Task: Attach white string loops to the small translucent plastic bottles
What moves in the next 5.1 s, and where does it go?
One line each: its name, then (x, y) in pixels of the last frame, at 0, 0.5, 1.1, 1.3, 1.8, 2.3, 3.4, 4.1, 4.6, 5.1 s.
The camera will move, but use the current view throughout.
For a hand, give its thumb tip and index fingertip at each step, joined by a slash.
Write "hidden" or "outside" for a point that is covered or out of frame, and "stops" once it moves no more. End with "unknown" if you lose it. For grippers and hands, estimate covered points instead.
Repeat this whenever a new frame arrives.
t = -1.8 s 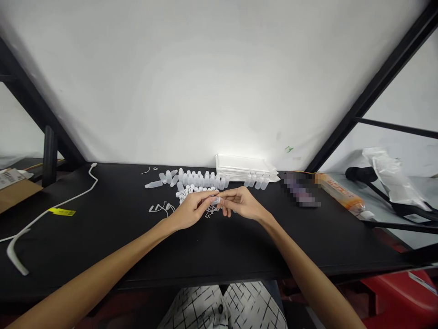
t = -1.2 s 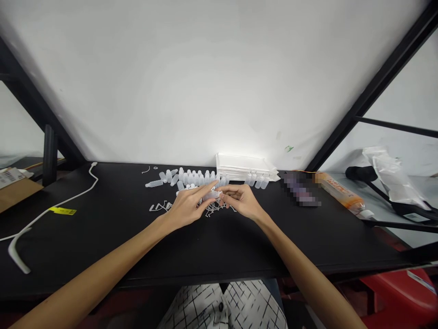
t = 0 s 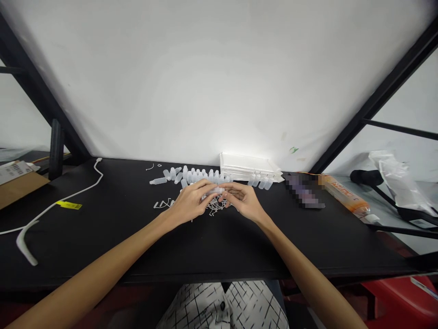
small translucent plastic bottle: (216, 191) (216, 193) (215, 191) (216, 191) (217, 194) (216, 194) (201, 174) (201, 186) (210, 191) (211, 193)
white string loop: hidden hidden hidden hidden hidden hidden (229, 178) (230, 178) (220, 186) (219, 190)
small white bottle cap: hidden hidden hidden hidden hidden hidden hidden (226, 179) (216, 189) (216, 191)
left hand: (215, 194)/(220, 188) (214, 196)/(222, 191) (218, 193)/(223, 189) (219, 195)/(223, 189) (217, 196)/(224, 191) (214, 195)/(224, 192) (205, 177)/(207, 169) (215, 187)/(208, 189) (217, 195)/(216, 197) (217, 196)/(218, 197)
right hand: (222, 194)/(217, 188) (221, 195)/(218, 192) (222, 194)/(216, 190) (222, 195)/(216, 191) (223, 196)/(219, 192) (223, 196)/(219, 192) (231, 181)/(229, 180) (231, 178)/(229, 180) (221, 187)/(219, 187) (216, 193)/(213, 189)

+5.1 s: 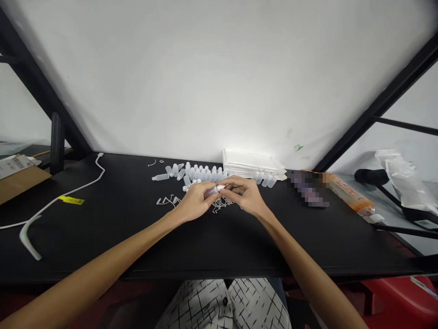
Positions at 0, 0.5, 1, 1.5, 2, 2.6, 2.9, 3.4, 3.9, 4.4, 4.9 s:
white string loop: (223, 187) hidden hidden hidden hidden hidden hidden hidden (230, 177) (228, 179) (222, 183)
small white bottle cap: (220, 188) (219, 192) (219, 190) (219, 192) (219, 193) hidden hidden hidden (225, 180) (221, 185) (218, 184)
left hand: (221, 193)/(222, 195) (217, 195)/(220, 196) (216, 193)/(221, 192) (217, 194)/(219, 196) (216, 194)/(221, 194) (216, 194)/(223, 195) (224, 196)/(229, 184) (222, 192)/(227, 190) (220, 186)/(225, 184) (219, 189)/(225, 184) (220, 186)/(223, 188)
right hand: (221, 191)/(217, 186) (220, 186)/(227, 200) (220, 190)/(219, 190) (220, 187)/(223, 195) (220, 188)/(223, 197) (220, 190)/(221, 195) (225, 187)/(225, 190) (227, 186)/(229, 192) (228, 183)/(227, 175) (234, 177)/(228, 181) (232, 180)/(224, 189)

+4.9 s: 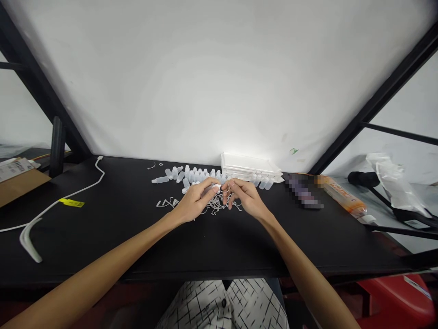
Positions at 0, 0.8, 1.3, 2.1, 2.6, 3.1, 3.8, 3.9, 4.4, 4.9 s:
small translucent plastic bottle: (212, 187) (214, 191) (213, 192) (212, 188) (223, 186) (291, 175) (276, 186) stops
white string loop: (221, 186) (222, 190) (221, 191) (222, 186) (231, 180) (302, 169) (282, 175) (281, 175) (284, 174) hidden
small white bottle cap: (217, 186) (218, 190) (217, 191) (216, 186) (227, 184) (297, 172) (278, 180) (277, 180) (280, 180) hidden
left hand: (219, 188)/(221, 191) (221, 191)/(223, 195) (219, 193)/(220, 195) (218, 188)/(220, 189) (221, 190)/(226, 182) (212, 179)/(218, 182) (208, 178)/(216, 184) (208, 180)/(215, 186) (171, 166)/(171, 167) (162, 183)/(163, 179)
right hand: (230, 183)/(223, 191) (227, 187)/(222, 197) (224, 191)/(221, 202) (226, 186)/(222, 185) (235, 180)/(233, 181) (305, 166)/(303, 167) (282, 178)/(280, 178) (282, 178)/(279, 178) (287, 176)/(286, 174) (279, 169)/(276, 168)

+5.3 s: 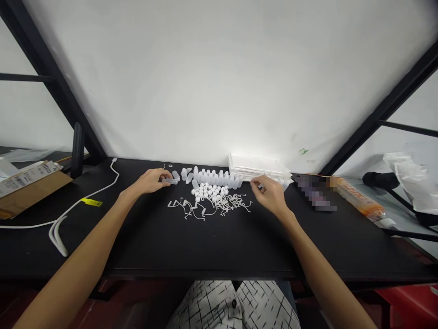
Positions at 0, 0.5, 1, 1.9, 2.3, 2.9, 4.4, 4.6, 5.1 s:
small translucent plastic bottle: (170, 181) (172, 170) (182, 172) (231, 206) (227, 200) (226, 195) (222, 198) (224, 198) (225, 195)
white string loop: hidden (239, 196) (244, 188) (237, 190) (230, 191) (229, 192) (224, 194) (225, 194) hidden
left hand: (172, 183)/(172, 180) (178, 172)/(176, 169) (188, 173)/(185, 173) (238, 210)/(230, 216) (235, 206)/(224, 213) (232, 200)/(224, 207) (223, 188)/(217, 204) (222, 189)/(218, 203) (224, 192)/(226, 201)
right hand: (254, 183)/(251, 185) (242, 196)/(239, 199) (247, 183)/(246, 185) (240, 187)/(238, 188) (233, 194)/(229, 191) (233, 195)/(228, 192) (228, 199)/(220, 194) (227, 200)/(220, 193) (229, 198)/(223, 191)

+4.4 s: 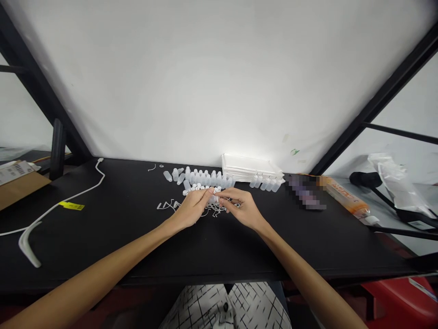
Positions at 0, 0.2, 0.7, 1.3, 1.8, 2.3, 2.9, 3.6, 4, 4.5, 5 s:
left hand: (214, 189)/(209, 205) (214, 190)/(210, 205) (215, 193)/(218, 202) (216, 200)/(224, 193) (213, 198)/(223, 189) (214, 198)/(221, 190) (213, 199)/(222, 195) (215, 197)/(224, 188) stops
right hand: (220, 200)/(212, 195) (219, 201)/(211, 194) (221, 199)/(215, 192) (221, 198)/(219, 194) (221, 197)/(220, 195) (222, 198)/(216, 193) (221, 200)/(218, 197) (224, 197)/(221, 191) stops

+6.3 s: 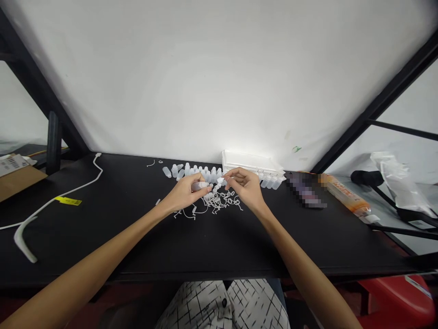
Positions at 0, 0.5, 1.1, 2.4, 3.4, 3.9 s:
small translucent plastic bottle: (201, 186) (206, 192) (206, 195) (210, 195) (198, 181) (198, 183)
white string loop: (224, 177) (215, 187) hidden hidden (207, 186) (210, 181)
small white bottle cap: (220, 181) (211, 189) (210, 194) hidden (201, 176) (203, 178)
left hand: (212, 188)/(202, 191) (212, 195)/(201, 199) (209, 197)/(202, 202) (207, 199)/(204, 204) (211, 180)/(203, 186) (211, 181)/(209, 181)
right hand: (226, 177)/(225, 179) (217, 188)/(216, 188) (213, 191)/(215, 198) (213, 191)/(218, 201) (206, 196)/(208, 191) (217, 184)/(214, 183)

